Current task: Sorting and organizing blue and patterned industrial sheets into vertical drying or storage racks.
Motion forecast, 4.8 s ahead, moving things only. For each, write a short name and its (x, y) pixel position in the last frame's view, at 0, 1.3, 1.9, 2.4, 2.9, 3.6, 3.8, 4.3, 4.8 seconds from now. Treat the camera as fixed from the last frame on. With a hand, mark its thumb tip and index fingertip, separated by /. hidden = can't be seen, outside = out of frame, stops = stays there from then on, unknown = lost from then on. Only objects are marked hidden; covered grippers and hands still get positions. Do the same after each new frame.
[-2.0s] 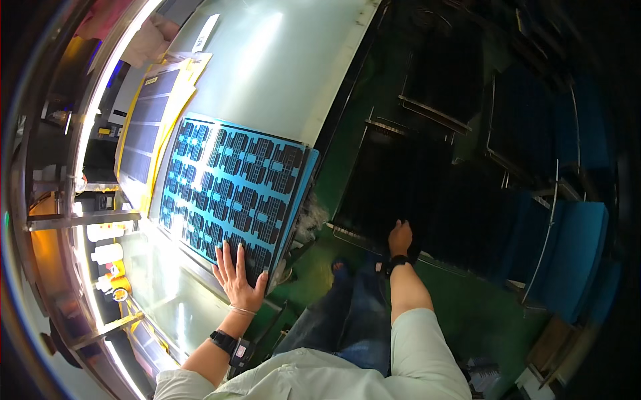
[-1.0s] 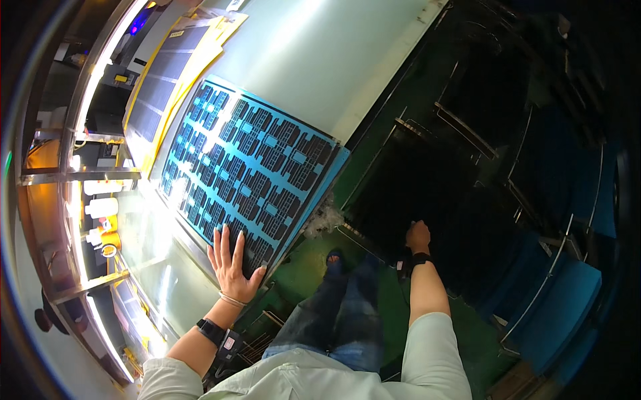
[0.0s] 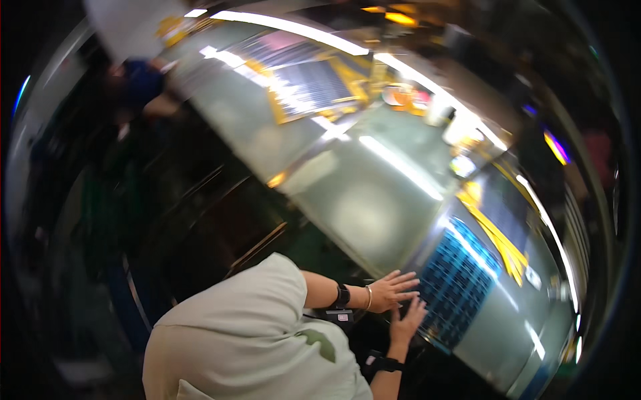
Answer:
plain blue panel: hidden hidden (179, 253) (115, 221) (272, 200) (371, 210) (371, 211) (369, 203) (369, 203)
left hand: (397, 303)/(417, 292) (211, 270)/(209, 272) (204, 266)/(206, 270) (142, 261)/(147, 263) (263, 244)/(258, 256) (336, 247)/(333, 256) (334, 248)/(333, 259) (353, 265)/(366, 245) (357, 263)/(367, 243)
right hand: (395, 309)/(418, 298) (350, 342)/(357, 343) (317, 335)/(322, 338) (290, 287)/(291, 289) (328, 253)/(331, 243) (382, 319)/(405, 309) (381, 318)/(399, 311) (385, 318)/(403, 311) (396, 318)/(403, 315)

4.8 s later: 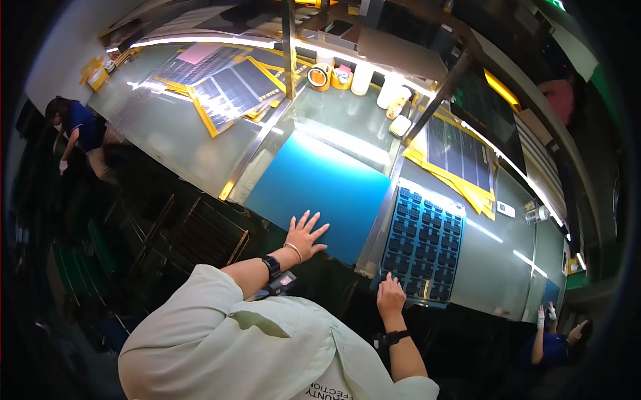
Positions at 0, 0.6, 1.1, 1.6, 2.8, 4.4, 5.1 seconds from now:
plain blue panel: (319, 196) (319, 196) (319, 196) (319, 196) (305, 185) (308, 191) hidden
black circuit-patterned transparent film: (424, 245) (367, 221) (323, 199) (315, 198) (314, 195) (317, 197) hidden
left hand: (324, 247)/(328, 225) (295, 192)/(323, 211) (268, 187)/(267, 189) (252, 208)/(249, 205) (252, 212)/(247, 220) (276, 192)/(265, 171) (229, 148)/(237, 156)
right hand: (380, 286)/(386, 280) (415, 290)/(411, 284) (370, 267)/(373, 263) (360, 266)/(363, 269) (361, 265)/(367, 255) (345, 279)/(360, 256) (406, 216)/(407, 209)

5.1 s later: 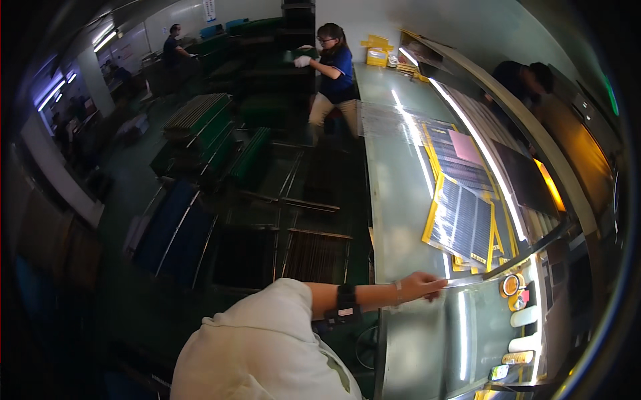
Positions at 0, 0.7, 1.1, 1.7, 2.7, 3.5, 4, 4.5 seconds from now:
black circuit-patterned transparent film: hidden hidden hidden outside outside outside (405, 375) (403, 341)

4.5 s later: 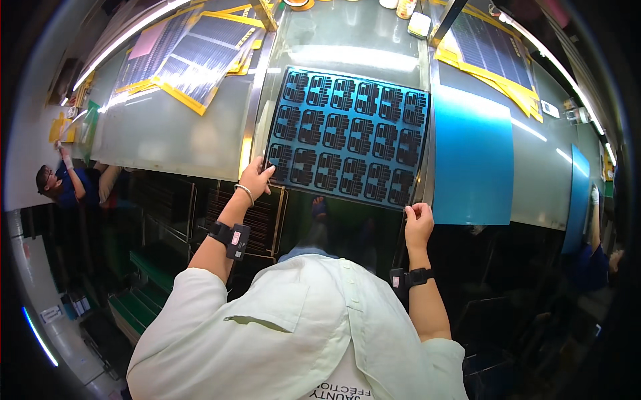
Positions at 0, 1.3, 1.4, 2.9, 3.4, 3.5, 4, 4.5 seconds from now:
plain blue panel: (350, 135) (341, 133) (343, 133) (351, 137) (370, 123) (415, 82) hidden hidden
black circuit-patterned transparent film: (350, 137) (347, 138) (348, 138) (352, 140) (368, 121) (412, 81) hidden hidden
left hand: (274, 167)/(271, 166) (271, 179)/(273, 191) (270, 179)/(272, 192) (292, 149)/(269, 126) (235, 176)/(275, 166) (247, 167)/(290, 142) (383, 175)/(386, 172) (372, 172)/(373, 175)
right hand: (410, 207)/(413, 209) (407, 198)/(414, 176) (409, 186)/(415, 165) (421, 216)/(416, 214) (432, 213)/(426, 200) (475, 208)/(472, 189) unknown

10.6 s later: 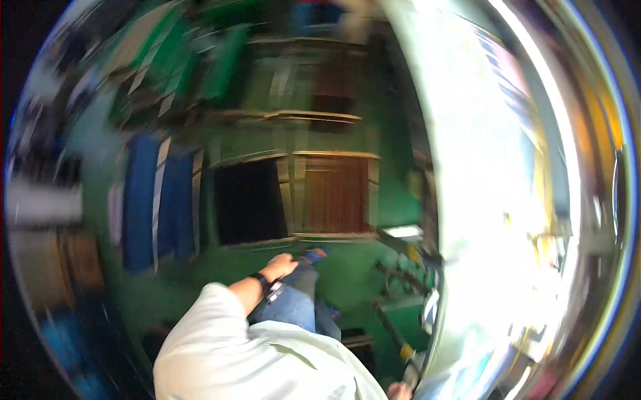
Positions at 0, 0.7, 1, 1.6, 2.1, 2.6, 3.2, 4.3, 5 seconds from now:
plain blue panel: hidden hidden hidden hidden (256, 386) (259, 385) outside (465, 351) (440, 277)
left hand: (289, 264)/(281, 262) (406, 353)/(411, 349) (418, 364)/(434, 364) (445, 333)/(459, 327) (458, 327)/(470, 318) unknown
right hand: (403, 370)/(400, 370) (409, 370)/(429, 372) (417, 375)/(424, 374) (250, 374)/(249, 375) (261, 373)/(257, 379) (264, 372)/(260, 379) (247, 399)/(244, 398) (406, 384)/(406, 381) (399, 370)/(415, 374)

